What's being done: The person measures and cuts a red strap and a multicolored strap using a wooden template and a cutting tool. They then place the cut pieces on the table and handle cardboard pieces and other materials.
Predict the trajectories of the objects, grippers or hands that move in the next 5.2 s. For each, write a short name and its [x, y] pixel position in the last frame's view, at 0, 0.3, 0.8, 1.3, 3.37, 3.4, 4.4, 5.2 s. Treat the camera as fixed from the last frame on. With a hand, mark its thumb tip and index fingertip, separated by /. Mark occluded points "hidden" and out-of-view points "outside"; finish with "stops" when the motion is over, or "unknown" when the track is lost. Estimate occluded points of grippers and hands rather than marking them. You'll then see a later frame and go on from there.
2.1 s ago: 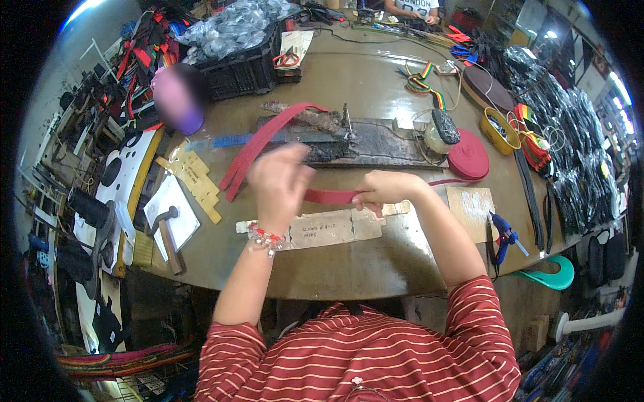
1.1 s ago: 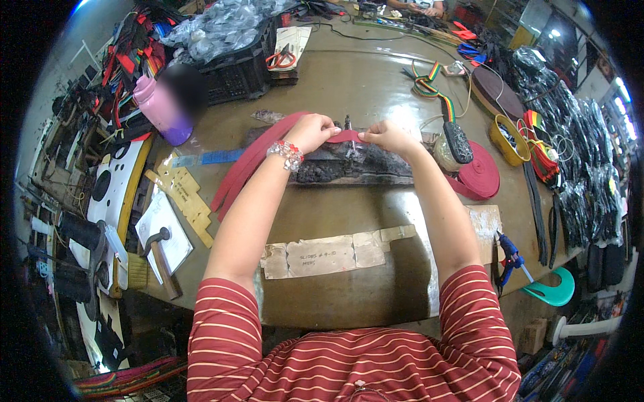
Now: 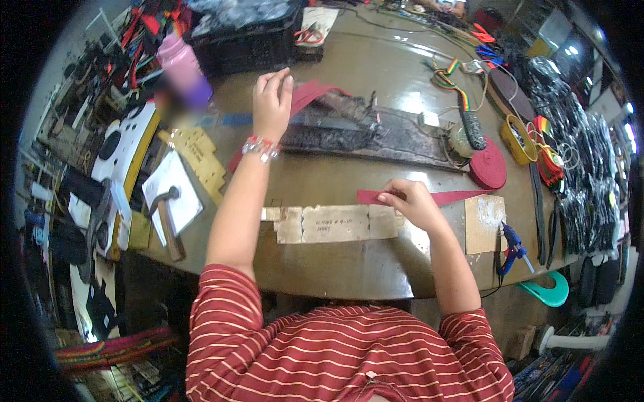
cut red strap piece: [302, 95] [273, 121] stops
cut red strap piece: hidden hidden hidden hidden [366, 113] [366, 113] [379, 175] [348, 147]
left hand: [291, 79]/[289, 75] [296, 255]/[293, 243] [300, 264]/[295, 254] [293, 258]/[291, 239] [368, 110]/[358, 115] [368, 111]/[357, 115] [383, 159]/[379, 155] [320, 123]/[322, 122]
right hand: [379, 199]/[384, 196] [303, 227]/[311, 224] [293, 231]/[306, 230] [294, 234]/[305, 230] [381, 113]/[385, 119] [381, 114]/[385, 120] [405, 157]/[401, 152] [368, 176]/[366, 189]

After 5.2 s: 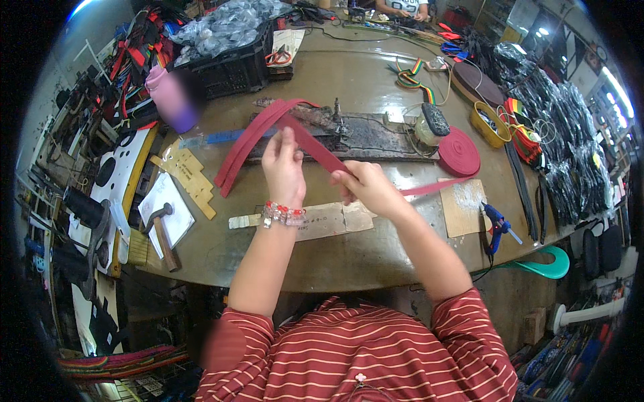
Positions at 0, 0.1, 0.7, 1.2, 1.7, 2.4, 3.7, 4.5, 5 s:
red strap roll: [459, 153] [459, 153] [459, 153] [459, 153] [459, 153] [459, 153] [434, 224] [423, 242] [389, 195]
cut red strap piece: [314, 149] [311, 157] [263, 151] [330, 121] [262, 138] [256, 100] [243, 128] stops
left hand: [287, 131]/[290, 130] [266, 139]/[270, 141] [329, 135]/[322, 138] [327, 119]/[318, 125] [329, 118]/[320, 121] [250, 92]/[241, 100] [350, 221]/[346, 232] [411, 205]/[402, 204] [380, 190]/[387, 178]
right hand: [335, 172]/[337, 185] [351, 181]/[356, 193] [342, 143]/[350, 150] [348, 118]/[361, 124] [347, 124]/[356, 131] [386, 193]/[385, 192] [465, 223]/[466, 210] [375, 275]/[393, 231] [462, 136]/[462, 129]

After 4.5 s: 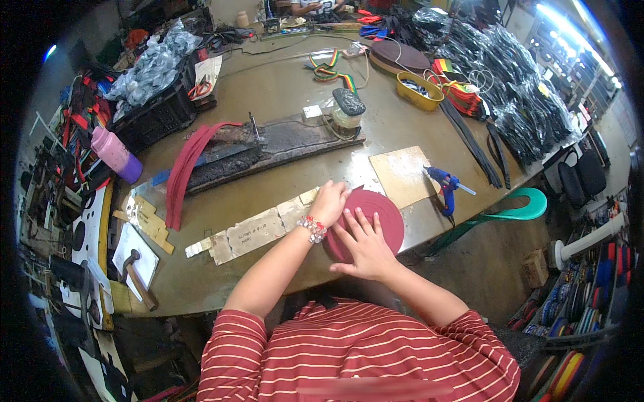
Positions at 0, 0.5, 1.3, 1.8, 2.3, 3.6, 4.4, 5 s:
red strap roll: [370, 223] [309, 187] [400, 192] [472, 364] outside [438, 378] outside outside
left hand: [350, 190]/[342, 193] [297, 184]/[298, 172] [385, 188]/[393, 175] [503, 332]/[514, 324] [433, 393]/[442, 383] [449, 363]/[451, 356] outside unknown
right hand: [330, 268]/[336, 221] [375, 108]/[372, 102] [439, 178]/[444, 174] [473, 383]/[493, 375] outside outside outside outside

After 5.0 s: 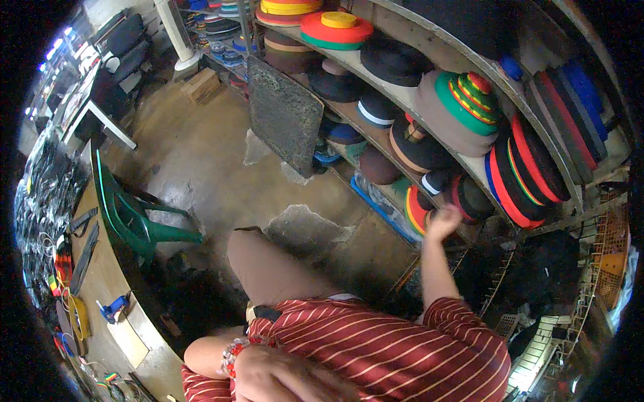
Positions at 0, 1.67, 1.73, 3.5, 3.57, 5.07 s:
right hand: [447, 201]/[450, 202] outside outside outside outside [118, 399]/[116, 399]

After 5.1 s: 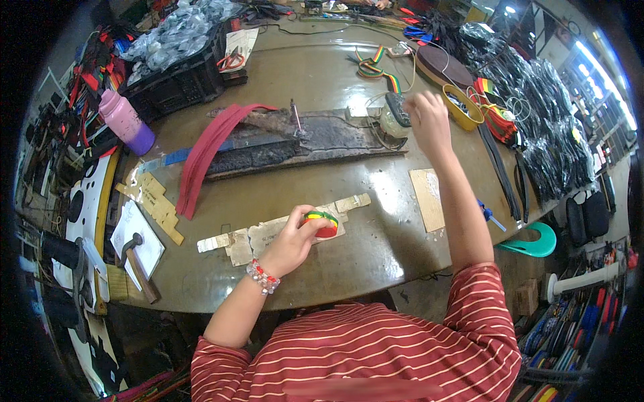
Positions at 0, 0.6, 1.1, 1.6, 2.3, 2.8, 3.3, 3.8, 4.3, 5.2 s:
red, yellow and green strap roll: [322, 224] [322, 226] [410, 176] [438, 134] stops
left hand: [312, 236]/[326, 225] [315, 238]/[310, 231] [354, 208]/[352, 200] [317, 167]/[315, 164] [293, 117]/[289, 119] [197, 179]/[198, 174] [157, 332]/[153, 336] [242, 265]/[236, 249] [238, 261]/[233, 251] [297, 133]/[294, 138]
right hand: [406, 111]/[408, 108] [354, 197]/[341, 212] [416, 175]/[417, 169] [339, 173]/[341, 164] [316, 118]/[322, 120] [318, 160]/[321, 163] [244, 242]/[246, 237] [256, 246]/[257, 235] [354, 216]/[358, 208] [312, 138]/[316, 131]

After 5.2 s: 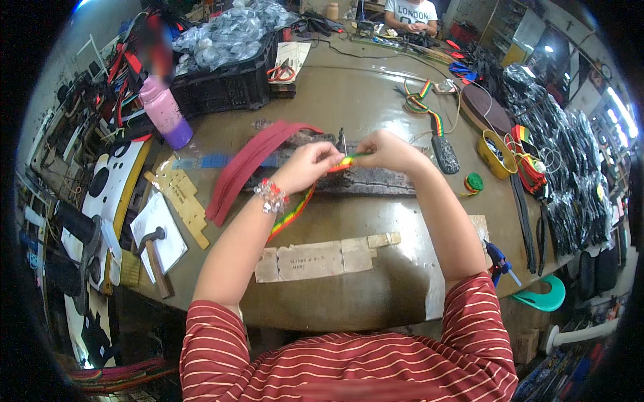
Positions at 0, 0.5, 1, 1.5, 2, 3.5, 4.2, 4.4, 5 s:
cut multicolored strap piece: [294, 213] [294, 201] [293, 204] [339, 219] [345, 222] [285, 205] [312, 205] [297, 188] [296, 186]
left hand: [343, 164]/[338, 167] [337, 146]/[331, 149] [336, 148]/[330, 147] [336, 192]/[335, 190] [343, 204]/[341, 196] [222, 190]/[225, 189] [340, 172]/[331, 174] [329, 146]/[321, 147] [325, 144]/[316, 146]
right hand: [356, 171]/[361, 164] [350, 148]/[356, 153] [356, 154]/[359, 157] [356, 194]/[355, 191] [362, 202]/[357, 198] [344, 224]/[351, 233] [346, 183]/[357, 192] [353, 148]/[361, 155] [354, 149]/[360, 154]

